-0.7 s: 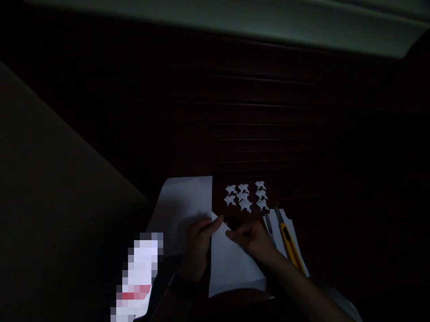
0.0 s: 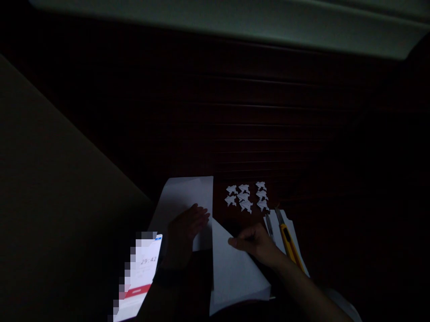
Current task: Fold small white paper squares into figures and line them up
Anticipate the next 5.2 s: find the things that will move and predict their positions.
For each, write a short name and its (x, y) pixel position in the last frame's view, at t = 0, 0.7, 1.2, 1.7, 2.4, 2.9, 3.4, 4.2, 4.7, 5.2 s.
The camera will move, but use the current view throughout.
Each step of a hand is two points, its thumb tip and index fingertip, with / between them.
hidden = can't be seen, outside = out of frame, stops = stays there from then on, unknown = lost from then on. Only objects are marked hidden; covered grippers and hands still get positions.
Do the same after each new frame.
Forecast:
folded white paper sheet: (234, 271) (224, 265) (213, 259) (215, 246) (227, 257) (214, 251) (234, 259) outside outside outside
left hand: (196, 213)/(200, 205) (216, 218)/(219, 219) (197, 211)/(200, 211) (199, 211)/(202, 212) (222, 220)/(224, 225) (199, 209)/(201, 210) (206, 216)/(206, 217) outside unknown
right hand: (232, 241)/(239, 254) (231, 239)/(234, 251) (238, 242)/(240, 253) (264, 224)/(264, 233) (232, 234)/(229, 239) (253, 252)/(249, 256) (236, 233)/(240, 240) outside outside outside

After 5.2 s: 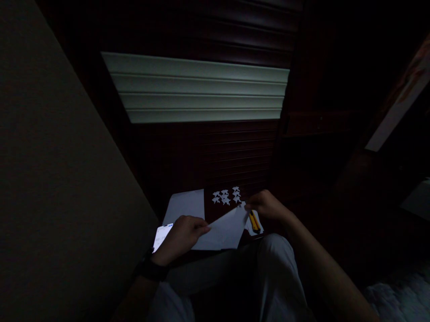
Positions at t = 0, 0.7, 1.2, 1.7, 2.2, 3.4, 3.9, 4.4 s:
folded white paper sheet: (226, 231) (220, 218) (218, 218) (223, 218) (228, 224) (217, 213) (214, 208) (219, 214)
left hand: (211, 227)/(210, 232) (209, 223)/(209, 220) (204, 215)/(205, 217) (209, 212)/(210, 215) (211, 214)/(213, 217) (206, 210)/(207, 214) stops
right hand: (247, 208)/(248, 210) (227, 213)/(227, 213) (224, 214)/(224, 211) (223, 212)/(221, 207) (226, 214)/(223, 212) (217, 208)/(218, 206) (216, 203)/(221, 194) (220, 207)/(221, 205)

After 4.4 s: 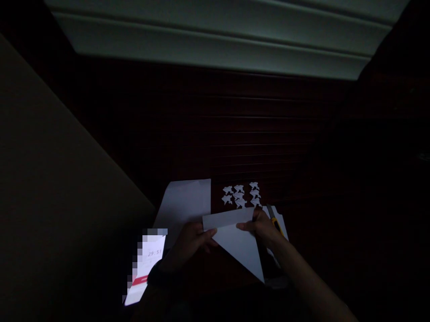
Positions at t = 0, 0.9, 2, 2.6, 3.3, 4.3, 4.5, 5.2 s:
folded white paper sheet: (238, 237) (238, 241) (235, 238) (236, 243) (242, 246) (216, 222) (211, 230) (230, 243)
left hand: (217, 230)/(218, 233) (217, 233)/(220, 234) (218, 233)/(215, 236) (218, 232)/(217, 237) (210, 235)/(214, 226) (208, 212)/(210, 209) (209, 214)/(207, 210) (232, 234)/(231, 228)
right hand: (240, 226)/(239, 219) (242, 233)/(237, 225) (236, 231)/(234, 222) (231, 232)/(233, 217) (246, 226)/(240, 221) (235, 224)/(227, 218) (229, 231)/(222, 225) (239, 227)/(234, 222)

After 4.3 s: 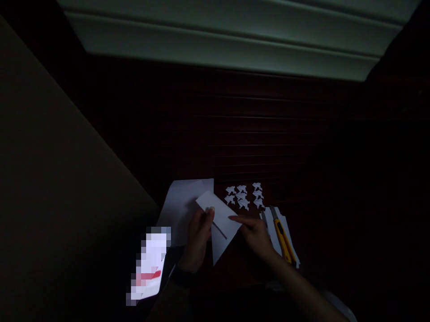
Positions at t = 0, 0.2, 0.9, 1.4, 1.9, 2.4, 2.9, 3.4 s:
folded white paper sheet: (220, 222) (215, 229) (234, 243) (236, 247) (235, 244) (244, 236) (243, 224) (243, 267)
left hand: (213, 212)/(215, 209) (214, 214)/(212, 209) (237, 234)/(235, 228) (238, 232)/(239, 223) (237, 228)/(238, 223) (236, 233)/(240, 237) (225, 226)/(228, 230) (229, 244)/(229, 257)
right hand: (239, 224)/(231, 217) (233, 231)/(226, 225) (244, 228)/(238, 222) (243, 220)/(241, 219) (241, 213)/(232, 218) (252, 202)/(239, 206) (274, 193)/(250, 195) (238, 244)/(238, 245)

